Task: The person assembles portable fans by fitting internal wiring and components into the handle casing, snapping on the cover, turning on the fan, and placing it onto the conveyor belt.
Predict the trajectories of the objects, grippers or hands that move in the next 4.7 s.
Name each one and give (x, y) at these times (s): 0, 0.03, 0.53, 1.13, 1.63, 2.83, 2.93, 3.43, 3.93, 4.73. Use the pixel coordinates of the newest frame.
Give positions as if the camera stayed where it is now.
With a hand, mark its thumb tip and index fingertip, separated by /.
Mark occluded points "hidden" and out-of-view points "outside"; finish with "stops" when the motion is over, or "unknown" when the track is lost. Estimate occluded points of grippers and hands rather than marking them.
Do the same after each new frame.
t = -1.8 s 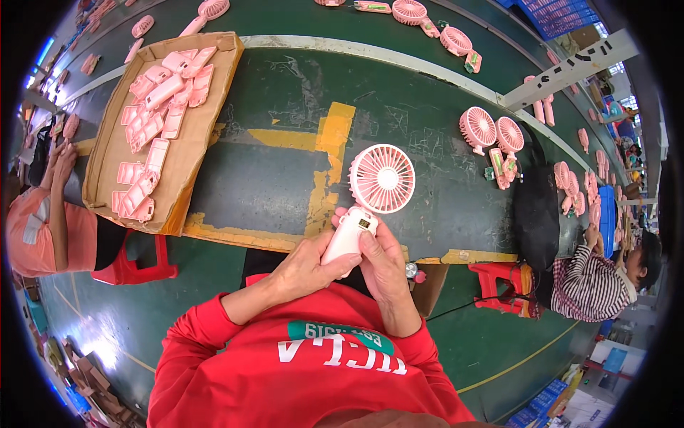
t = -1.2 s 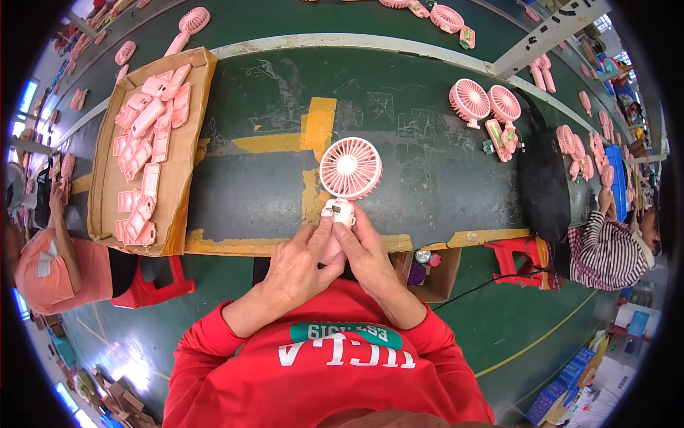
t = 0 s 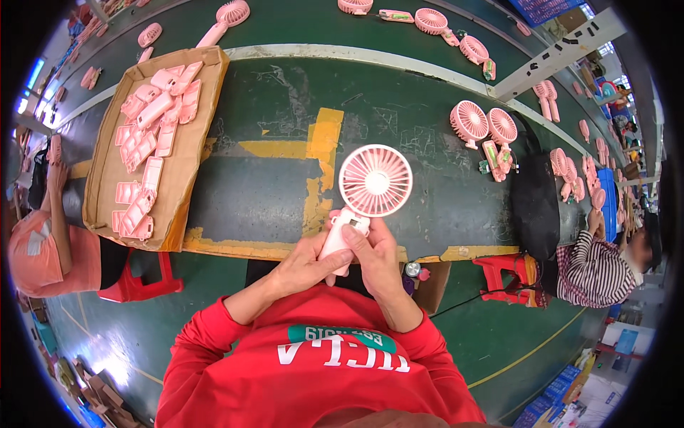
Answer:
pink handheld fan: (364, 201) (363, 199) (360, 168) (320, 2) (352, 7) stops
pink handheld fan: (361, 7) (361, 7) (361, 7) (361, 7) (414, 2) (306, 165) (304, 178) (331, 211) (334, 208) (350, 195)
left hand: (348, 254)/(348, 254) (347, 252)/(348, 253) (345, 234)/(347, 233) (309, 36)/(301, 23) (402, 20)/(385, 20) (294, 127)/(312, 118) (285, 136)/(313, 128) (324, 185)/(332, 171) (332, 189)/(337, 183) (331, 220)/(329, 207)
right hand: (352, 229)/(350, 209) (350, 228)/(349, 208) (349, 198)/(340, 184) (345, 163)/(341, 156) (339, 174)/(336, 159) (340, 239)/(330, 233) (349, 240)/(338, 233) (337, 238)/(329, 234) (337, 236)/(329, 230) (351, 206)/(339, 207)

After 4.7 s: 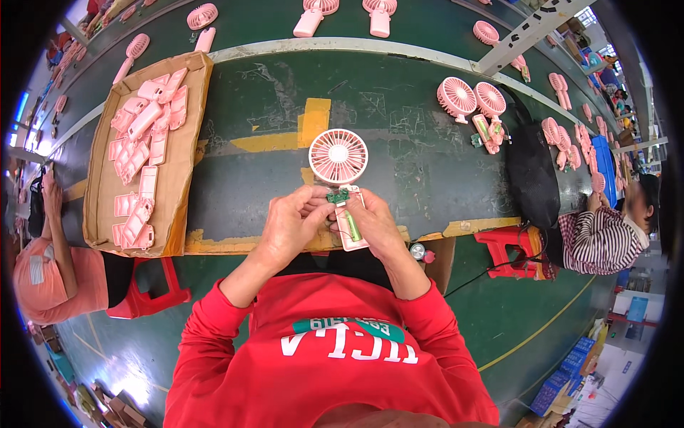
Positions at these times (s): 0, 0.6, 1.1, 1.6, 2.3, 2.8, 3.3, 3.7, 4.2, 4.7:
left hand: (328, 207)/(325, 195) (325, 203)/(321, 199) (326, 202)/(324, 202) (327, 203)/(327, 199) (334, 221)/(345, 203) (335, 222)/(346, 205) (330, 218)/(346, 202) (329, 217)/(346, 202) (328, 212)/(345, 200) (339, 204)/(336, 201)
right hand: (347, 191)/(335, 195) (366, 183)/(341, 197) (358, 189)/(340, 193) (354, 194)/(337, 196) (343, 215)/(335, 199) (344, 212)/(336, 197) (342, 212)/(335, 196) stops

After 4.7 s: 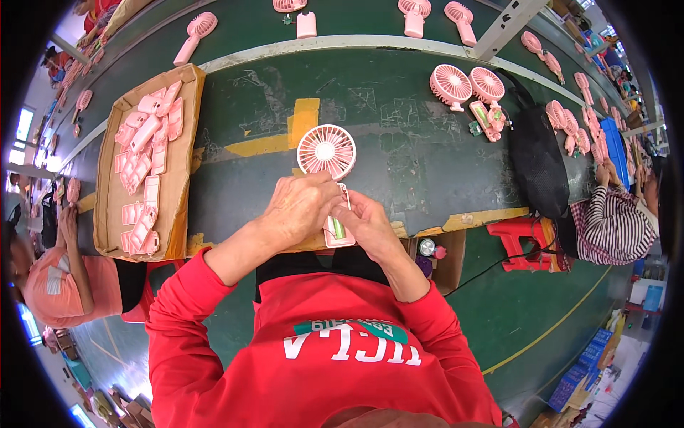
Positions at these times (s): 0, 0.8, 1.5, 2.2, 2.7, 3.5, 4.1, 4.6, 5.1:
pink handheld fan: (330, 168) (330, 169) (337, 175) (351, 169) (349, 171) (337, 171) (335, 168) stops
pink handle cover: hidden hidden hidden hidden hidden (284, 207) (321, 210) (328, 210) (328, 212)
left hand: (332, 202)/(329, 199) (326, 202)/(338, 184) (326, 216)/(326, 209) (231, 180)/(232, 168) (149, 129)/(148, 129) (286, 231)/(265, 207) (323, 239)/(301, 197) (332, 237)/(308, 199) (333, 242)/(311, 201)
right hand: (334, 206)/(326, 194) (340, 200)/(328, 197) (345, 189)/(337, 192) (355, 181)/(347, 186) (352, 186)/(341, 187) (342, 185)/(331, 190) (343, 202)/(329, 186) (340, 212)/(324, 188) (338, 217)/(325, 187)

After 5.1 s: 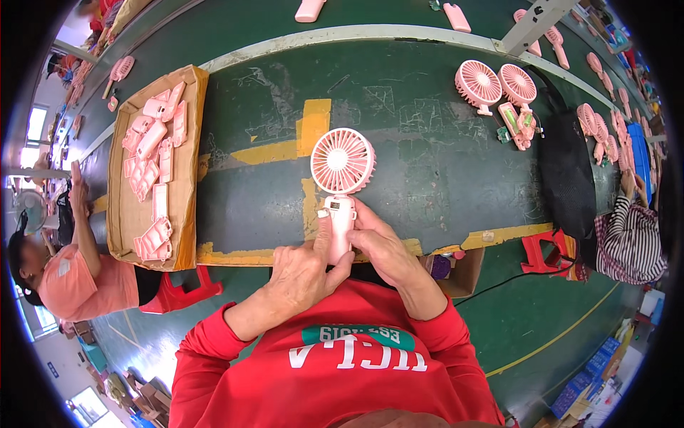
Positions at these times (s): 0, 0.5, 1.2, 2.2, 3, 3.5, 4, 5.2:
pink handheld fan: (341, 184) (332, 195) (330, 215) outside outside stops
pink handheld fan: (455, 16) (455, 16) (455, 16) (455, 16) (455, 16) outside outside outside
pink handle cover: (339, 227) (328, 235) (314, 253) (269, 6) outside stops
left hand: (343, 257)/(322, 215) (355, 257)/(327, 220) (349, 253)/(344, 246) (286, 22)/(265, 12) (370, 68)/(355, 41) (370, 77)/(355, 45) (369, 73)/(359, 52) (351, 56)/(355, 61)
right hand: (350, 233)/(337, 198) (353, 217)/(344, 199) (350, 221)/(346, 198) (509, 312)/(336, 279) (464, 21)/(477, 17) (496, 22)/(510, 26) (448, 25)/(446, 28) (464, 7)/(457, 15)

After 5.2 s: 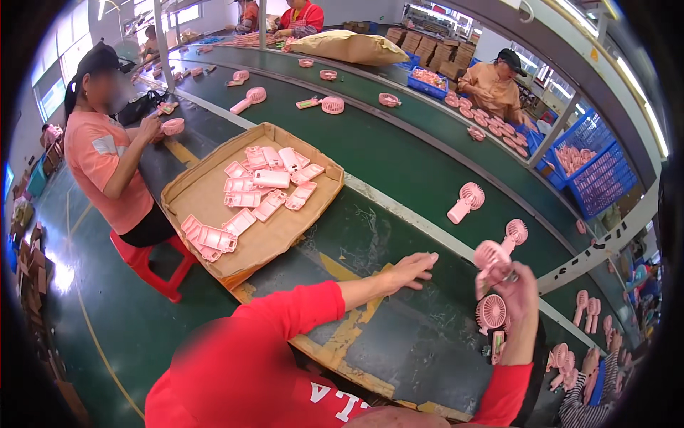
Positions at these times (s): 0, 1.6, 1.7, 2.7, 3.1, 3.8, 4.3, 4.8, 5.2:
pink handheld fan: (494, 263) (334, 316) (335, 324) (368, 332) stops
left hand: (435, 258)/(431, 258) (327, 298)/(341, 277) (326, 305)/(344, 283) (355, 361)/(365, 345) (351, 344)/(355, 338) (348, 344)/(346, 341) (350, 346)/(350, 342) (344, 360)/(363, 349) (343, 361)/(361, 351)
right hand: (516, 264)/(509, 267) (373, 350)/(361, 351) (376, 349)/(362, 351) (355, 354)/(354, 347) (366, 345)/(354, 344) (378, 346)/(359, 344) (372, 350)/(357, 345) (356, 357)/(354, 345) (352, 357)/(355, 344)

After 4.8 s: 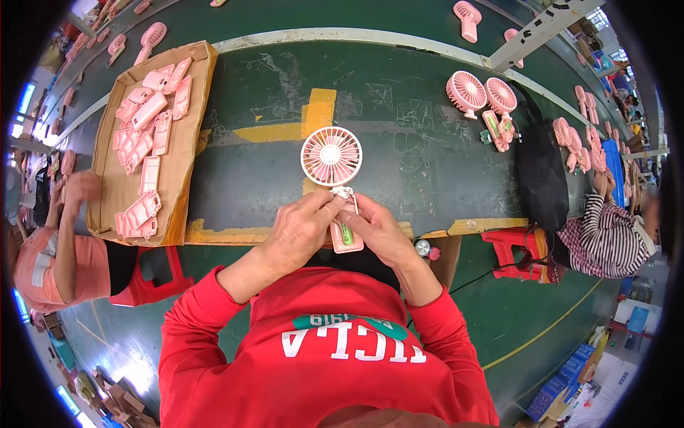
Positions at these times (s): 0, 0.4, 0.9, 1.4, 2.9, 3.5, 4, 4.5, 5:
pink handle cover: hidden hidden hidden hidden (284, 201) (330, 214) stops
left hand: (332, 222)/(342, 197) (333, 225)/(342, 201) (332, 205)/(331, 188) (340, 237)/(341, 220) (280, 221)/(266, 196) (334, 233)/(312, 192) (341, 239)/(311, 198) (340, 239)/(309, 195) (334, 246)/(313, 203)
right hand: (342, 211)/(332, 199) (340, 213)/(334, 197) (346, 194)/(335, 196) (353, 194)/(343, 191) (349, 192)/(333, 192) (348, 214)/(332, 187) (344, 224)/(327, 190) (344, 224)/(329, 187) (339, 229)/(331, 188)

